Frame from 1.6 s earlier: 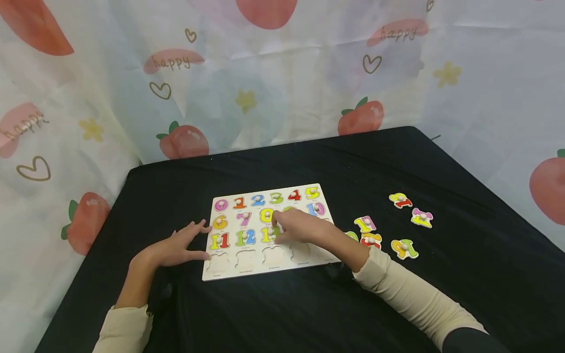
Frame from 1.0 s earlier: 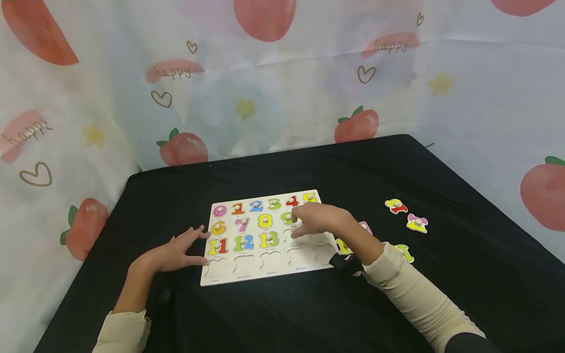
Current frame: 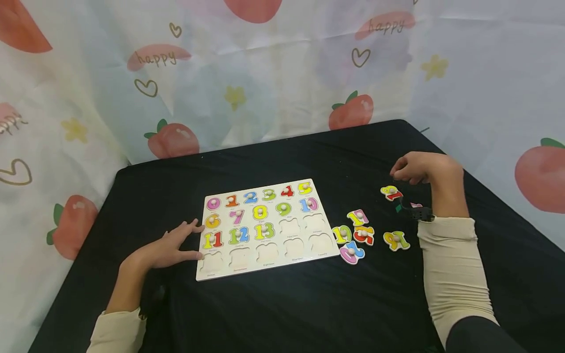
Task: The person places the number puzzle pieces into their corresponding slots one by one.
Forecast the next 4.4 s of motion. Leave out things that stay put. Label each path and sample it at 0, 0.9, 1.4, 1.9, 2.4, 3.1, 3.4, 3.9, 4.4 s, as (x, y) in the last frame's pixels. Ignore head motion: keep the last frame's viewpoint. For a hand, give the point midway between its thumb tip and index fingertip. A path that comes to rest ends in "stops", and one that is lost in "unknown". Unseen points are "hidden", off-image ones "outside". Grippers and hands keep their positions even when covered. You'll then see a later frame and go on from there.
pink and yellow number 14 piece: (416, 206) (412, 209) (402, 198) (371, 188) (339, 196) (302, 212) (294, 225) stops
right hand: (400, 176) (414, 209) (412, 200) (383, 188) (350, 192) (310, 214) (301, 225) (294, 228) (299, 224)

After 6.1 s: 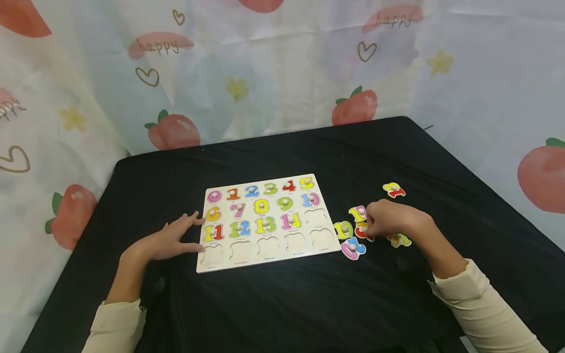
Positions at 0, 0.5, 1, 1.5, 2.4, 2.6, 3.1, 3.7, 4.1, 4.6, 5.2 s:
yellow and red number 15 piece: (364, 231) (362, 228) (342, 224) (322, 218) (314, 218) stops
green and orange number 16 piece: (399, 239) (399, 239) (399, 239) (399, 239) (399, 239) (399, 239) (399, 239) (398, 239) (394, 233) (390, 231) (352, 226)
right hand: (378, 233) (377, 229) (357, 223) (333, 219) (331, 219) (343, 225) (352, 230) (399, 232) (405, 233) (404, 229) (366, 225)

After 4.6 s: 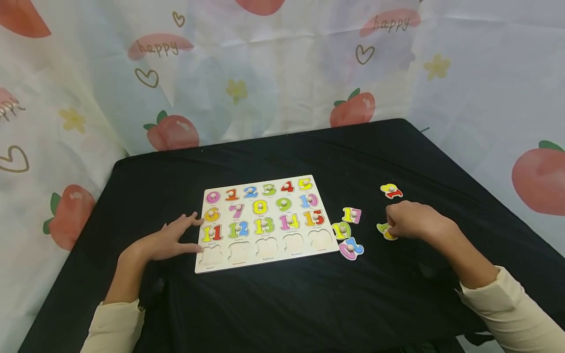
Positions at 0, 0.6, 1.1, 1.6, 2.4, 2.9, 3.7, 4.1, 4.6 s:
green and orange number 16 piece: (388, 231) (350, 226) (312, 234) (280, 241) (233, 257) (221, 257) (211, 258) stops
right hand: (401, 230) (364, 225) (323, 233) (291, 238) (244, 251) (231, 253) (220, 253) (221, 253) (257, 234)

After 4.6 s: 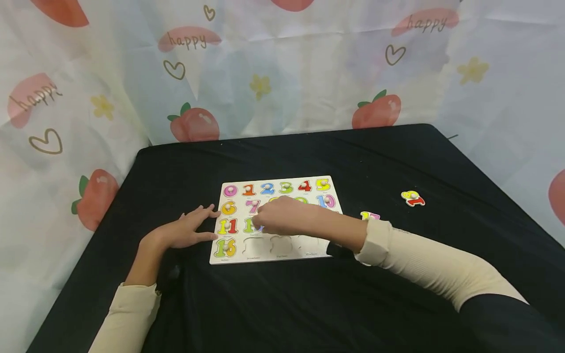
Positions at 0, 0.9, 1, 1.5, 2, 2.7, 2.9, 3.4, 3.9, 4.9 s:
yellow and pink number 17 piece: (370, 217) (369, 219) (369, 219) (369, 218) (344, 220) (307, 239) (292, 244) (267, 248) (253, 249) (253, 247)
right hand: (272, 231) (377, 223) (380, 222) (382, 220) (358, 223) (320, 241) (304, 244) (279, 246) (263, 248) (326, 229)

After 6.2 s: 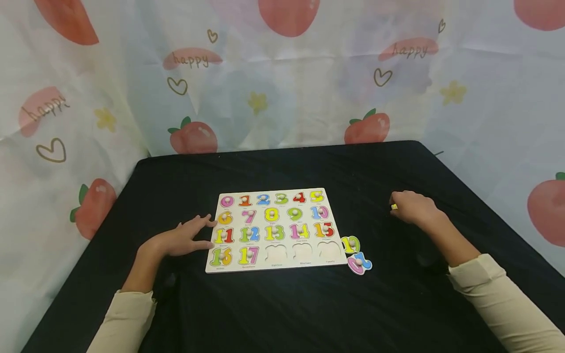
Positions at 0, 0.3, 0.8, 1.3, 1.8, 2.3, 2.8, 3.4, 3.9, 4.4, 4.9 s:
red and yellow number 18 piece: (396, 207) (399, 209) (390, 209) (351, 219) (320, 244) (289, 251) (276, 253) stops
yellow and green number 19 piece: (350, 244) (350, 244) (350, 244) (350, 244) (350, 244) (350, 244) (350, 244) (350, 244) (350, 244) (350, 244) (328, 248)
right hand: (400, 210) (409, 209) (401, 211) (364, 220) (334, 244) (302, 252) (286, 255) (296, 243) (355, 241) (361, 245) (341, 247)

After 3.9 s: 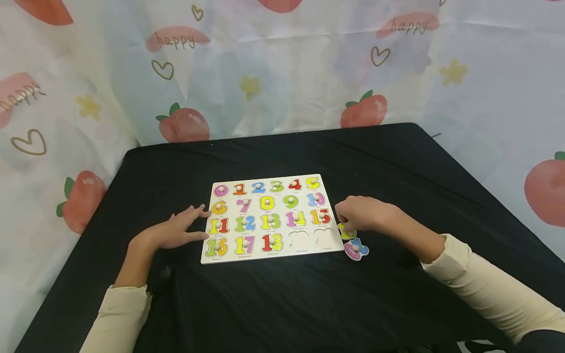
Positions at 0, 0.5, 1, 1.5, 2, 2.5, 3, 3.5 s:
yellow and green number 19 piece: (347, 232) (347, 233) (325, 237) (306, 240) (299, 240) stops
right hand: (352, 229) (359, 233) (338, 235) (315, 241) (308, 242) (321, 238) (362, 250) unknown

